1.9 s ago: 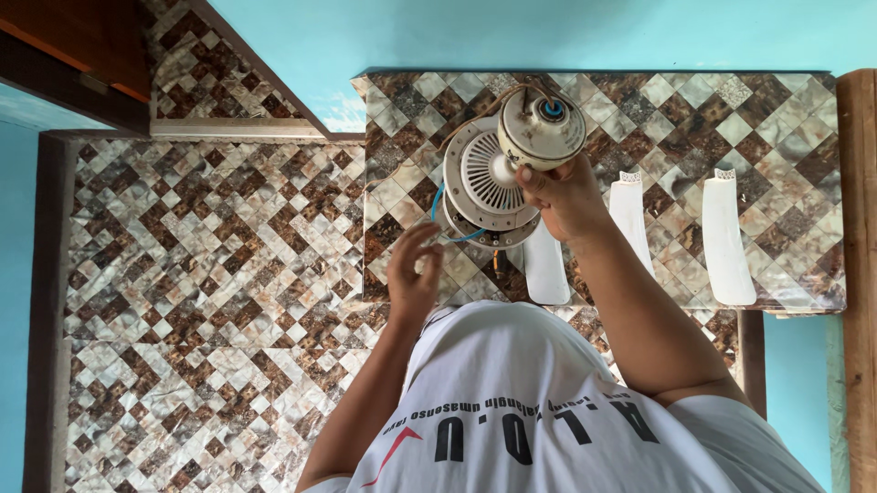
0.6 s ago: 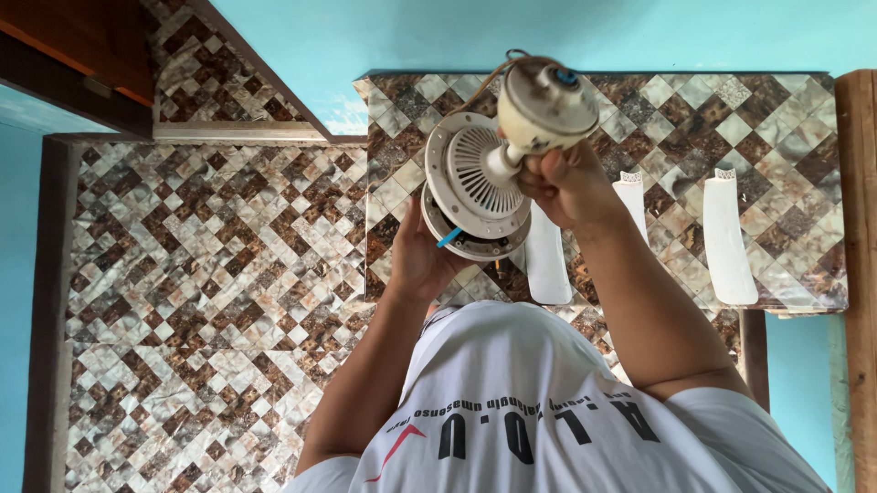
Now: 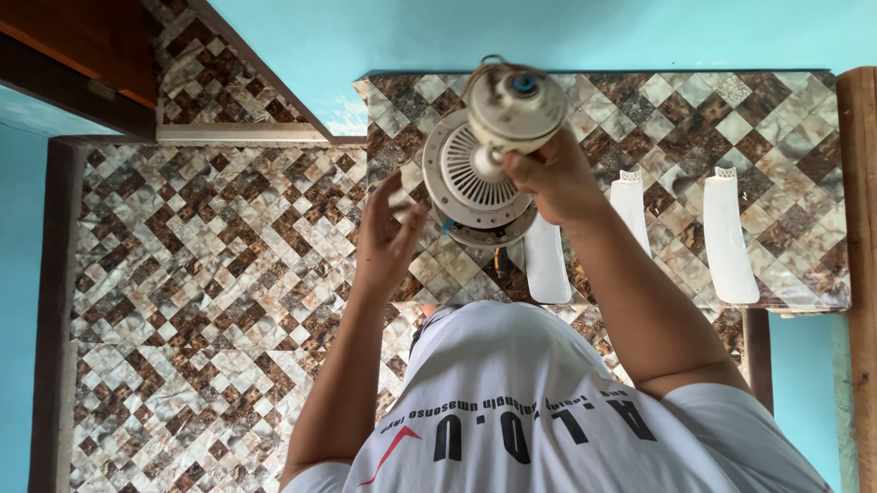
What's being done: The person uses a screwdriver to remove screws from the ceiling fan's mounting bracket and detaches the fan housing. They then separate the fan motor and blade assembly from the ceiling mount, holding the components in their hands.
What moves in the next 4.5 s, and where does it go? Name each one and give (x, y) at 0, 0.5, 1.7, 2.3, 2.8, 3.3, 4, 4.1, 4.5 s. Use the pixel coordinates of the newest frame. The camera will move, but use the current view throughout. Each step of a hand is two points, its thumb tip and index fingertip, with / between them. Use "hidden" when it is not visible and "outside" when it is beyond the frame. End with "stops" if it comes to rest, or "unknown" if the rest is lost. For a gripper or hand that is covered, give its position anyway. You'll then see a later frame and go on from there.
white ceiling fan motor assembly: (491, 162) (459, 190) (436, 220) (426, 214) (435, 236) stops
left hand: (430, 206)/(400, 168) (459, 192)/(431, 144) (446, 234)/(427, 209) (431, 227)/(409, 215) (396, 245)/(397, 249) (403, 250)/(402, 249) (418, 245)/(407, 234) stops
right hand: (511, 164)/(492, 141) (448, 216)/(450, 181) (513, 241)/(506, 235) (470, 215)/(467, 213) (446, 192)/(438, 190) (475, 177)/(469, 167) (459, 237)/(469, 231) (458, 235)/(469, 227) (462, 230)/(471, 225)

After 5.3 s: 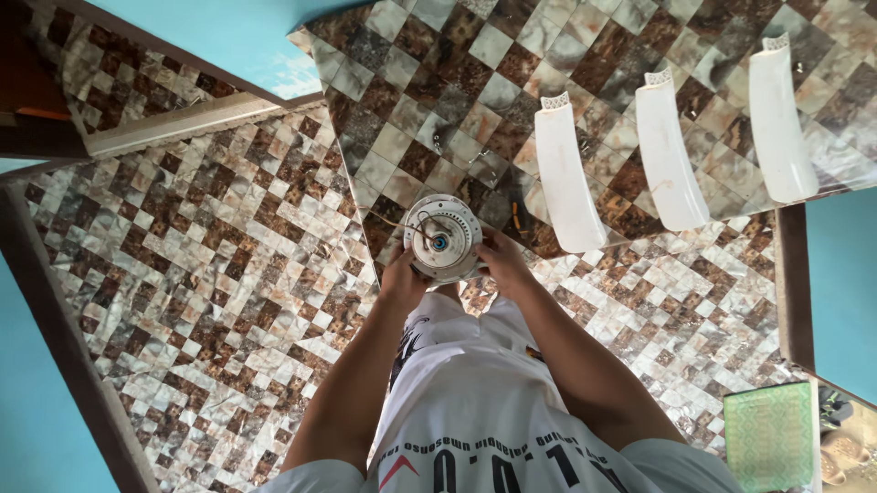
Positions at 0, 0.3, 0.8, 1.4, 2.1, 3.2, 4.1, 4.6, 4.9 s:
white ceiling fan motor assembly: (443, 237) (446, 235) (446, 240) (444, 240) (428, 236) (431, 222) stops
black and orange screwdriver: (517, 215) (517, 215) (517, 215) (517, 215) (517, 215) (517, 215) (524, 258) (504, 251) (495, 244)
left hand: (411, 245)/(415, 234) (422, 258)/(435, 251) (463, 282)/(407, 256) (420, 275)/(411, 267) (408, 267)/(407, 257) (418, 252)/(422, 246) (424, 240)/(431, 235) stops
right hand: (476, 243)/(475, 231) (479, 243)/(479, 231) (472, 257)/(472, 245) (464, 273)/(465, 268) (489, 241)/(486, 230) (469, 242)/(478, 231) (542, 280)/(542, 273) (508, 282)/(519, 268) (499, 281)/(514, 260)

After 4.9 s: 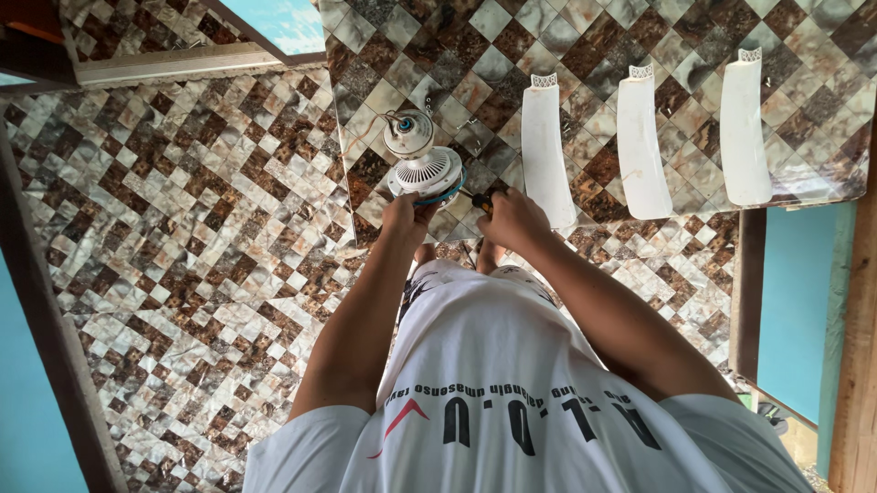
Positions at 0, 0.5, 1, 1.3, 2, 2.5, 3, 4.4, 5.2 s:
white ceiling fan motor assembly: (421, 163) (420, 163) (422, 165) (423, 179) (430, 181) (432, 172) (432, 172) (411, 160) (426, 159)
black and orange screwdriver: (481, 201) (477, 193) (498, 185) (507, 151) (476, 147) (473, 144) (472, 141) (510, 198) (498, 202)
left hand: (414, 191)/(422, 188) (414, 193)/(423, 190) (413, 194)/(421, 192) (416, 212)/(421, 211) (427, 219)/(423, 222) (377, 124)/(372, 115) (432, 110)/(438, 109) (399, 187)/(397, 185) (406, 181)/(409, 185)
right hand: (482, 221)/(498, 206) (480, 211)/(494, 189) (502, 200)/(513, 177) (508, 164)/(517, 140) (485, 158)/(490, 139) (481, 157)/(487, 133) (477, 151)/(483, 128) (519, 203)/(511, 197) (509, 212)/(506, 206)

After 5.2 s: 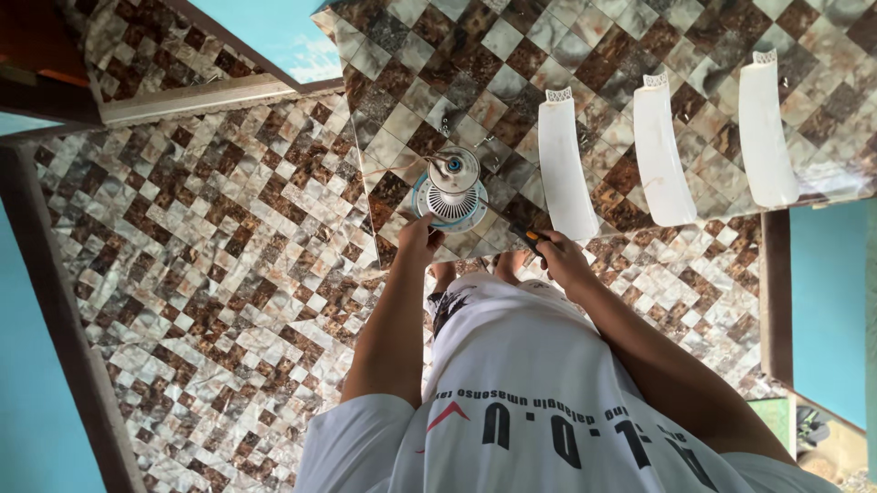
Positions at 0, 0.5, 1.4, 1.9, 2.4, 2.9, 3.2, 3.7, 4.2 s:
black and orange screwdriver: (526, 233) (536, 237) (517, 237) (520, 228) (521, 218) (529, 244) (520, 249) (526, 224) (520, 211)
left hand: (430, 214)/(432, 218) (430, 201)/(436, 205) (425, 195)/(431, 202) (429, 206)/(436, 214) (432, 207)/(438, 215) (433, 211)/(443, 219) (433, 210)/(442, 218) (432, 214)/(442, 223) (432, 219)/(442, 227)
right hand: (540, 245)/(536, 237) (556, 251)/(549, 239) (521, 251)/(529, 226) (527, 251)/(537, 222) (532, 235)/(536, 210) (538, 259)/(540, 234) (532, 269)/(534, 243) (536, 249)/(541, 219) (534, 231)/(535, 205)

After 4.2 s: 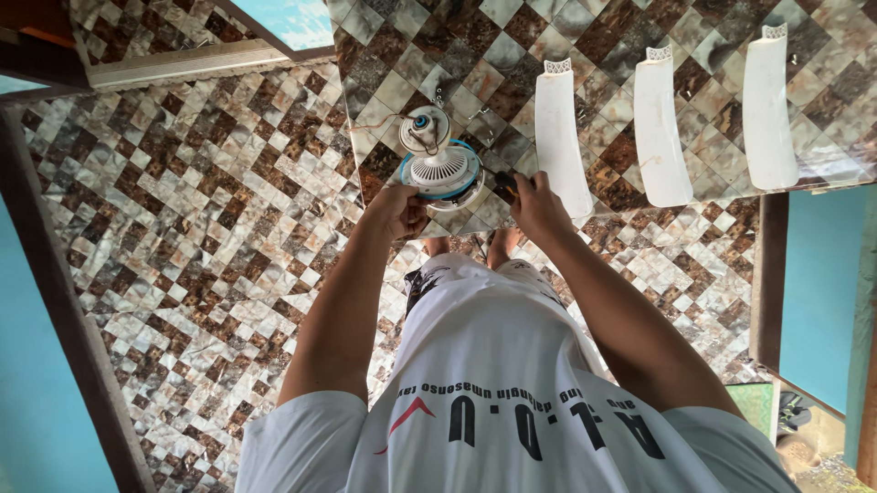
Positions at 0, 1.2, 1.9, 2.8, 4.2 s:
white ceiling fan motor assembly: (438, 160) (445, 160) (445, 160) (441, 187) (442, 187)
black and orange screwdriver: (503, 181) (513, 188) (513, 213) (548, 189) (495, 156)
left hand: (416, 188)/(425, 196) (420, 183)/(430, 191) (422, 184)/(428, 195) (417, 211)/(424, 212) (417, 213)/(421, 211)
right hand: (516, 202)/(519, 176) (521, 209)/(527, 183) (527, 232)/(528, 207) (557, 202)/(560, 188) (501, 169)/(499, 161)

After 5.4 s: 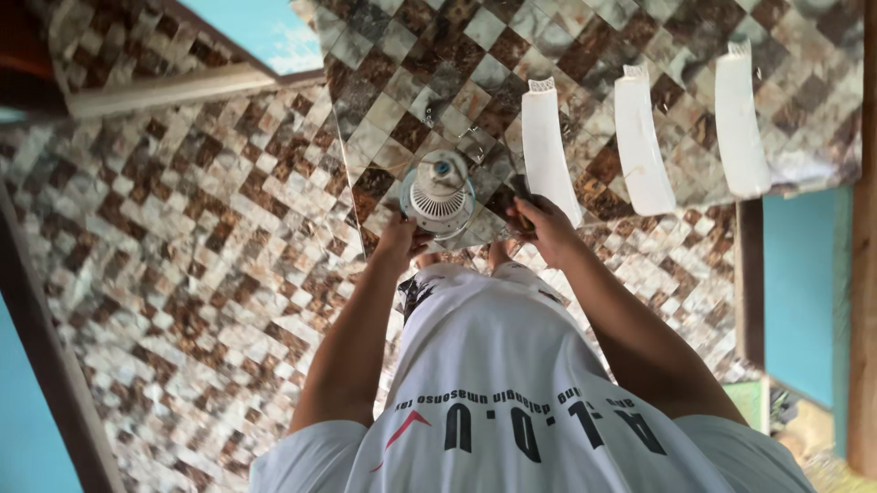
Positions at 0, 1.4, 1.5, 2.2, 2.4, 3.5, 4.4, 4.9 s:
white ceiling fan motor assembly: (438, 194) (444, 198) (446, 198) (463, 180) (468, 172) (464, 168) (505, 160) (478, 157)
black and orange screwdriver: (518, 192) (514, 174) (512, 177) (517, 184) hidden hidden hidden hidden
left hand: (414, 216)/(415, 208) (416, 207)/(415, 202) (417, 210)/(417, 204) (482, 200)/(459, 192) (505, 224)/(476, 189) (398, 169)/(429, 160) (394, 136)/(376, 113) (385, 149)/(377, 131)
right hand: (524, 202)/(519, 203) (507, 194)/(520, 188) (501, 194)/(516, 183) (472, 158)/(467, 163) (488, 146)/(467, 158) (485, 123)/(457, 132) (509, 131)/(477, 123) (498, 133)/(464, 119)

